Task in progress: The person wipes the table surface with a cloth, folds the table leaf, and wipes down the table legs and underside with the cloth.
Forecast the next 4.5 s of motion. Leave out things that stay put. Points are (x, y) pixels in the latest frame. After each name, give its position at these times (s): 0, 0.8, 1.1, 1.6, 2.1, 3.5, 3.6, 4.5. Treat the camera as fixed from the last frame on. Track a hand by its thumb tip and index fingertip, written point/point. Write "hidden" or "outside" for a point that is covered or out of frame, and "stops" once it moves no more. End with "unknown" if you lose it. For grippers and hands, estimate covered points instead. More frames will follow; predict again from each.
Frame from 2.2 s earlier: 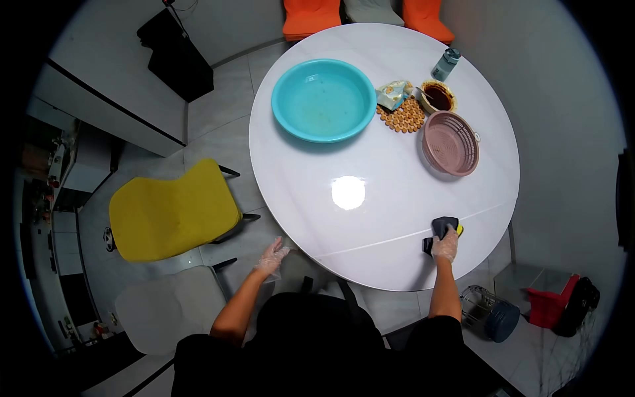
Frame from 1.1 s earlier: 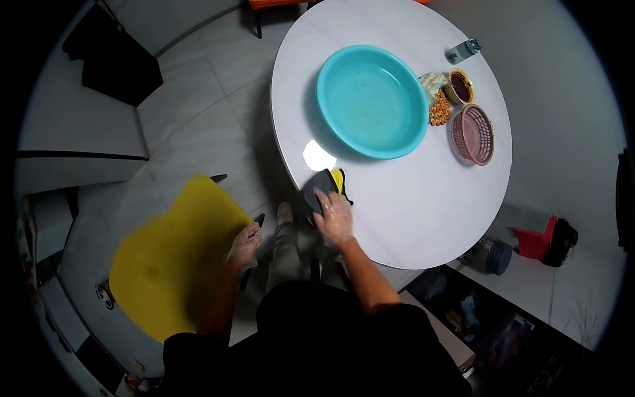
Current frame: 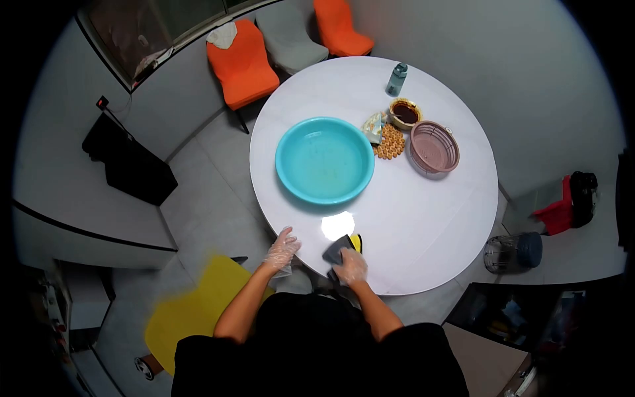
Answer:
gray and yellow cloth: (343, 250) (356, 273) (351, 284) (352, 286) (350, 303) (334, 253) (323, 242) (311, 210)
turquoise plastic basin: (324, 161) (325, 161) (326, 162) (340, 176) (373, 209) (394, 232) stops
left hand: (298, 244)/(289, 228) (291, 179)/(291, 171) (291, 177)/(292, 168) (301, 176)/(309, 168) (334, 199)/(344, 189) (344, 244)/(345, 241) (328, 226)/(330, 226) (281, 154)/(291, 128)
right hand: (336, 265)/(342, 256) (345, 277)/(356, 277) (340, 285)/(349, 287) (341, 287)/(351, 289) (345, 303)/(352, 305) (311, 254)/(324, 246) (297, 245)/(309, 233) (290, 213)/(315, 200)

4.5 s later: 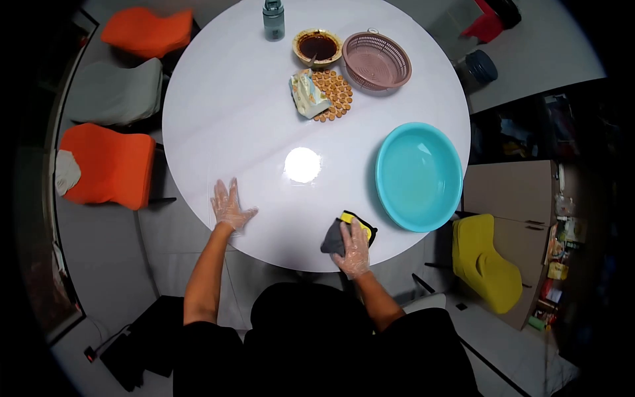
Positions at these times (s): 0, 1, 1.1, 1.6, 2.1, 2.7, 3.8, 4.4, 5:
gray and yellow cloth: (348, 233) (331, 150) (304, 166) (346, 171) (349, 151) (268, 144) (276, 220) (317, 264) (247, 194)
left hand: (255, 214)/(231, 180) (253, 221)/(242, 175) (253, 219)/(244, 173) (249, 221)/(243, 171) (249, 216)/(244, 171) (167, 216)/(171, 201) (173, 224)/(178, 208) (200, 219)/(204, 199) (199, 202)/(206, 181)
right hand: (334, 253)/(343, 223) (312, 159)/(328, 137) (285, 182)/(297, 158) (331, 187)/(345, 162) (335, 154)/(353, 142) (255, 150)/(267, 136) (260, 221)/(278, 218) (302, 271)/(314, 262) (228, 208)/(241, 190)

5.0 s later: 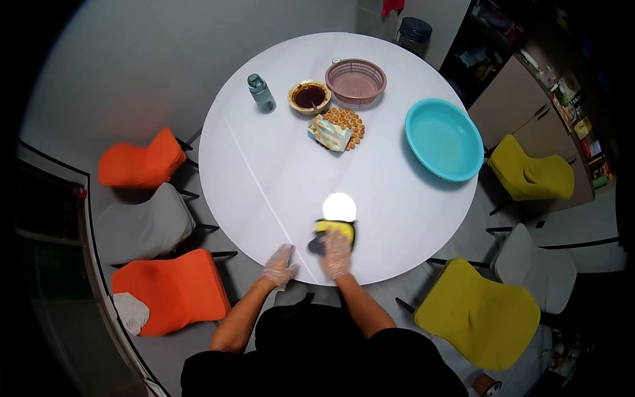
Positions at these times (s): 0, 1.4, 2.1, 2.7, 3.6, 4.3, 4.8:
gray and yellow cloth: (332, 236) (371, 192) (296, 163) (394, 148) (369, 165) (329, 197) (326, 214)
round wooden bead trivet: (340, 129) (279, 173) (239, 168) (255, 161) (242, 136) stops
patterned tissue pack: (329, 134) (276, 181) (239, 175) (249, 157) (235, 134) stops
left hand: (295, 266)/(291, 246) (283, 194)/(285, 166) (248, 182)/(242, 163) (256, 161)/(255, 147) (240, 149)/(250, 125) (214, 169)/(220, 137) (245, 107)/(237, 85)
right hand: (323, 257)/(326, 235) (358, 207)/(377, 181) (290, 178)/(296, 158) (384, 156)/(399, 144) (357, 165)/(374, 160) (321, 208)/(336, 192) (317, 211)/(337, 216)

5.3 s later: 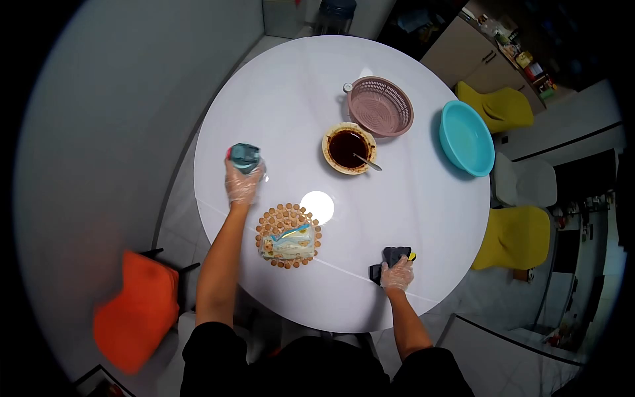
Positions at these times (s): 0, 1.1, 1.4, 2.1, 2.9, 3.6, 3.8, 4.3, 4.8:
gray and yellow cloth: (395, 262) (395, 263) (395, 262) (396, 260) (399, 259) (402, 258) (403, 257) (402, 257) (389, 248)
bowl of dark sauce with spoon: (349, 149) (349, 149) (349, 149) (348, 150) (319, 145) (301, 135) (310, 142) stops
pink plastic colander: (380, 106) (380, 106) (380, 106) (380, 106) (380, 106) (380, 106) (380, 106) (383, 109) (331, 92)
left hand: (262, 165)/(239, 151) (369, 201)/(375, 193) (363, 191)/(376, 181) (353, 170)/(357, 156) (322, 164)/(332, 153) (303, 164)/(323, 150) (379, 172)/(373, 151) (372, 127)/(370, 125) (375, 196)/(372, 186)
right hand: (384, 264)/(404, 257) (384, 265)/(403, 259) (383, 264)/(403, 259) (383, 265)/(402, 258) (386, 265)/(405, 257) (390, 263)/(408, 255) (391, 262)/(409, 254) (391, 262)/(408, 253) (380, 258)/(393, 245)

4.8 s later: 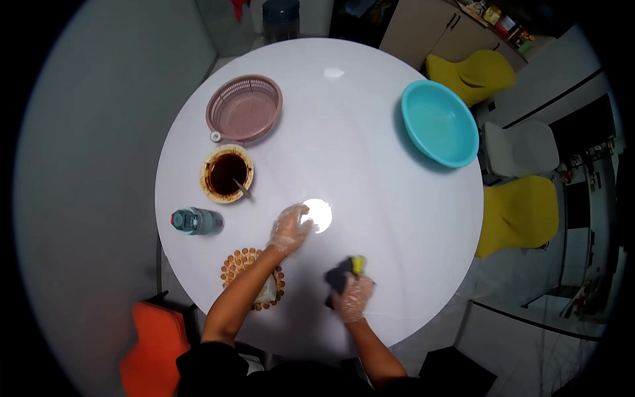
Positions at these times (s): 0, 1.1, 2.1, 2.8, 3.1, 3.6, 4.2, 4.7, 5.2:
gray and yellow cloth: (344, 276) (306, 252) (309, 201) (281, 167) (286, 184) (386, 144) (356, 278) (322, 138) (347, 203)
left hand: (307, 220)/(305, 208) (281, 268)/(264, 221) (278, 269)/(264, 224) (279, 267)/(268, 227) (279, 269)/(264, 228) (278, 270)/(266, 222) (277, 272)/(267, 221) (279, 271)/(270, 219) (279, 269)/(275, 221)
right hand: (334, 289)/(348, 273) (319, 267)/(298, 253) (326, 211)/(306, 203) (287, 192)/(273, 168) (302, 195)/(284, 185) (376, 161)/(388, 140) (369, 297)/(356, 279) (296, 153)/(312, 134) (340, 225)/(343, 212)

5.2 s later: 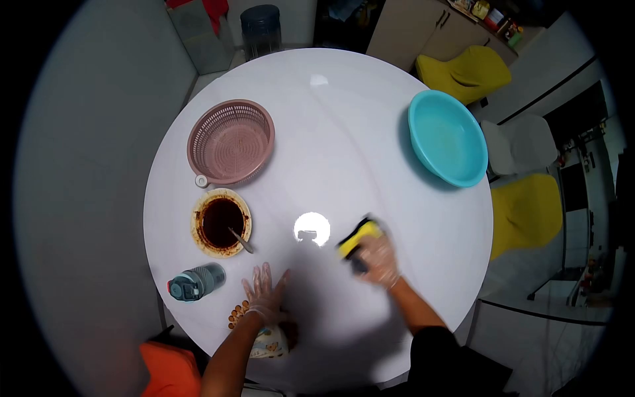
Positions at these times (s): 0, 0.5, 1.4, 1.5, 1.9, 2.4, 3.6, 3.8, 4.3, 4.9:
gray and yellow cloth: (361, 243) (302, 224) (442, 253) (396, 256) (355, 309) (402, 349) (339, 372) (338, 374) (296, 378) (276, 359)
white folding table leaf: (313, 369) (313, 369) (313, 369) (313, 369) (313, 369) (313, 369) (285, 352) (285, 353) (291, 360) (291, 354)
left hand: (296, 319)/(285, 269) (299, 323)/(282, 270) (301, 321)/(279, 266) (298, 319)/(276, 265) (300, 320)/(274, 263) (288, 304)/(282, 266) (253, 355)/(261, 347) (257, 358)/(267, 348) stops
right hand: (355, 267)/(357, 254) (285, 244)/(295, 232) (422, 250)/(442, 253) (375, 267)/(393, 256) (345, 337)/(347, 315) (379, 362)/(395, 351) (323, 385)/(333, 371) (325, 386)/(333, 373) (293, 388)/(289, 374) (273, 361)/(279, 341)

